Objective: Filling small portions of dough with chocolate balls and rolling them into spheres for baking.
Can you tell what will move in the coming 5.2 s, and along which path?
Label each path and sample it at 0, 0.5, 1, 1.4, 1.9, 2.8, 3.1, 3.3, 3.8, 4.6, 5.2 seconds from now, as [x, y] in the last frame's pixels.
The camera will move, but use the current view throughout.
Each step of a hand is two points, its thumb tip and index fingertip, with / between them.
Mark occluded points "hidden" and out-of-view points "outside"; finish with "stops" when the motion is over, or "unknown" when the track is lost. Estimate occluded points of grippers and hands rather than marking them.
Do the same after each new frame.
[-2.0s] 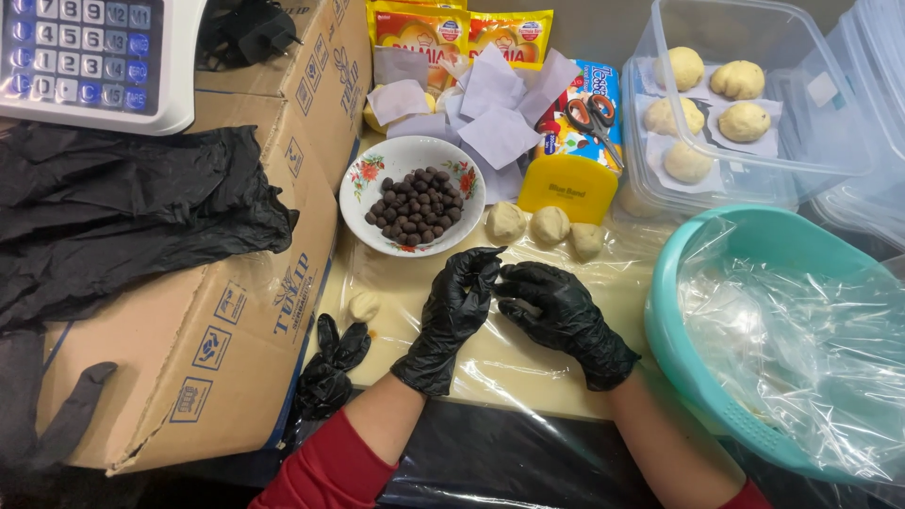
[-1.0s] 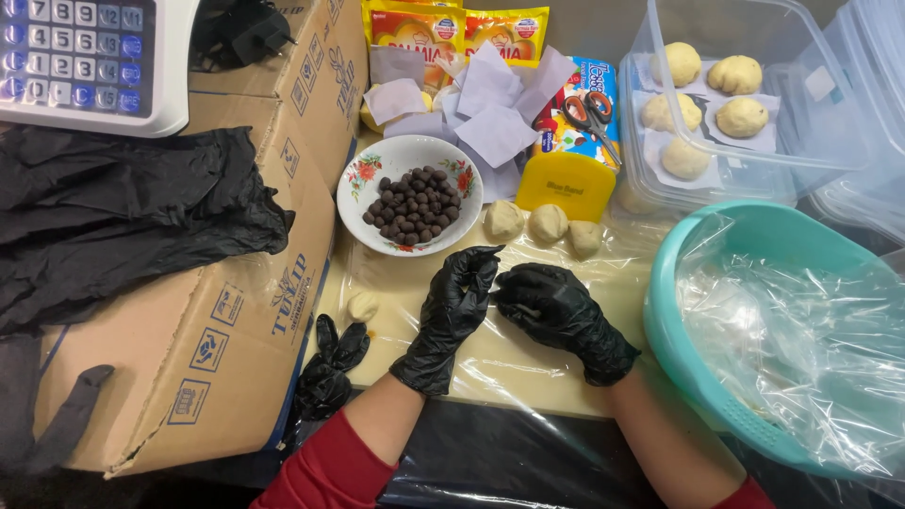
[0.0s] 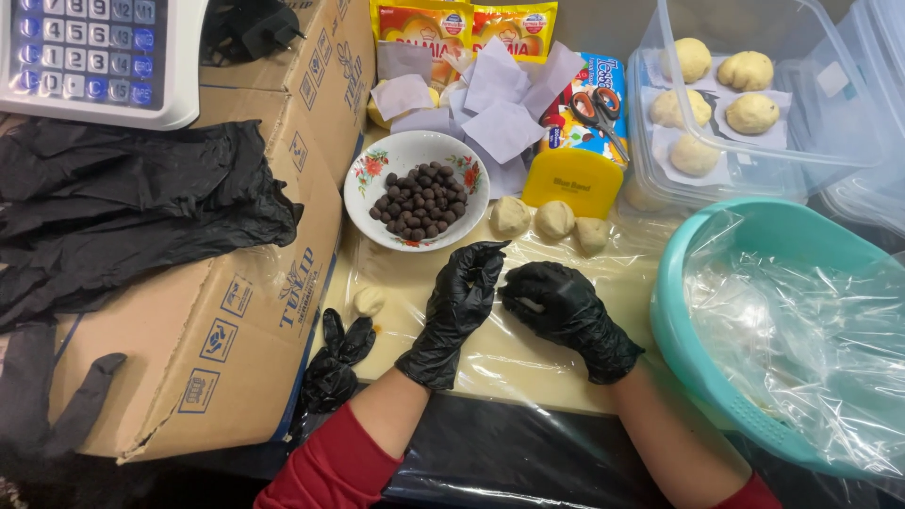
right hand: [506, 305]/[510, 297] [499, 310]/[499, 304] [503, 303]/[501, 291] [503, 310]/[505, 300] [502, 310]/[499, 302] [502, 309]/[495, 291] [506, 306]/[502, 272] [512, 297]/[504, 283] [506, 299]/[498, 277] [507, 301]/[497, 282] [506, 306]/[499, 294]

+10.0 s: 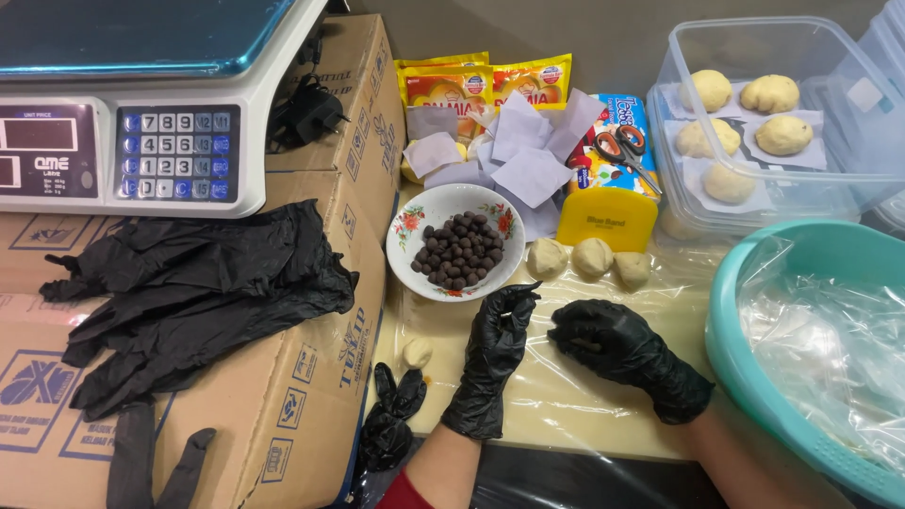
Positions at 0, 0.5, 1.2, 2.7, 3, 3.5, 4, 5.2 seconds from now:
pale dough ball: hidden [582, 353] [586, 341] [586, 332] [585, 344] hidden hidden [577, 336]
right hand: [559, 349]/[553, 337] [554, 356]/[549, 347] [558, 341]/[553, 331] [596, 303]/[584, 297] [553, 346]/[548, 334] [566, 322]/[554, 316] [551, 329]/[543, 312] [581, 311]/[556, 310]

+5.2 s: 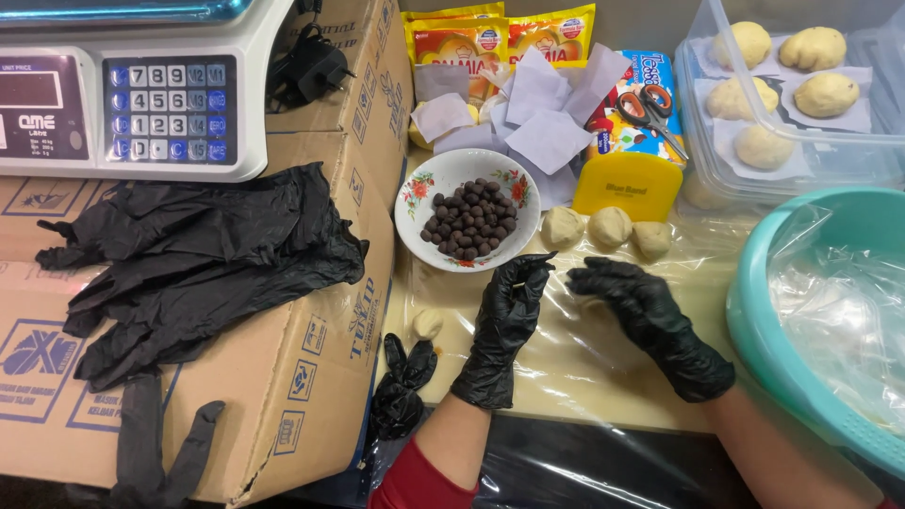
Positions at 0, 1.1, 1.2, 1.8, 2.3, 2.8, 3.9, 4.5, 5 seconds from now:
pale dough ball: [594, 311] hidden hidden hidden hidden hidden hidden hidden [603, 331]
right hand: [599, 285]/[572, 284] [580, 316]/[561, 298] [586, 306]/[566, 287] [576, 308]/[566, 294] [576, 307]/[567, 294] [577, 310]/[564, 297] [573, 318]/[555, 293] [580, 311]/[573, 294] [569, 332]/[570, 327]

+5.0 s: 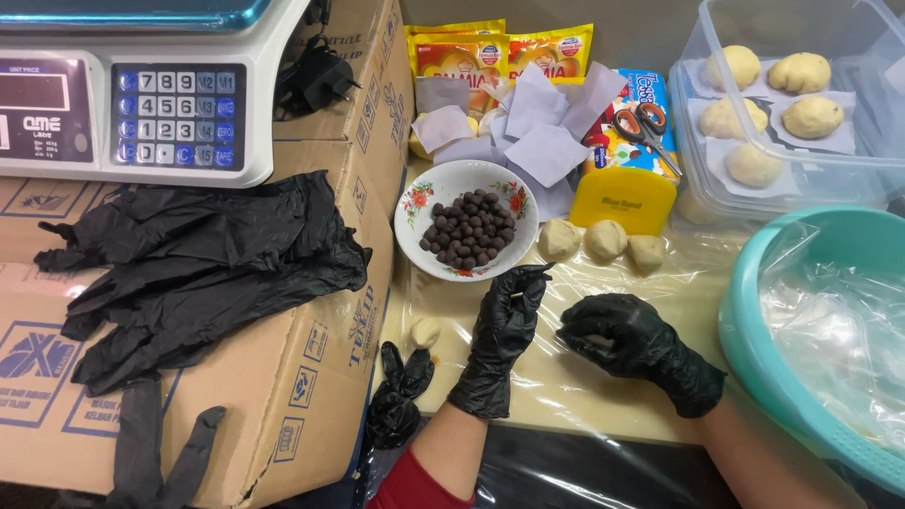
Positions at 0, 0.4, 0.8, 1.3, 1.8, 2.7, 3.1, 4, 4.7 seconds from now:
right hand: [567, 341]/[567, 337] [568, 334]/[567, 322] [562, 342]/[550, 325] [567, 336]/[556, 317] [559, 349]/[547, 332] [563, 353]/[550, 326] [575, 350]/[564, 328] [603, 311]/[587, 302] [571, 340]/[573, 331]

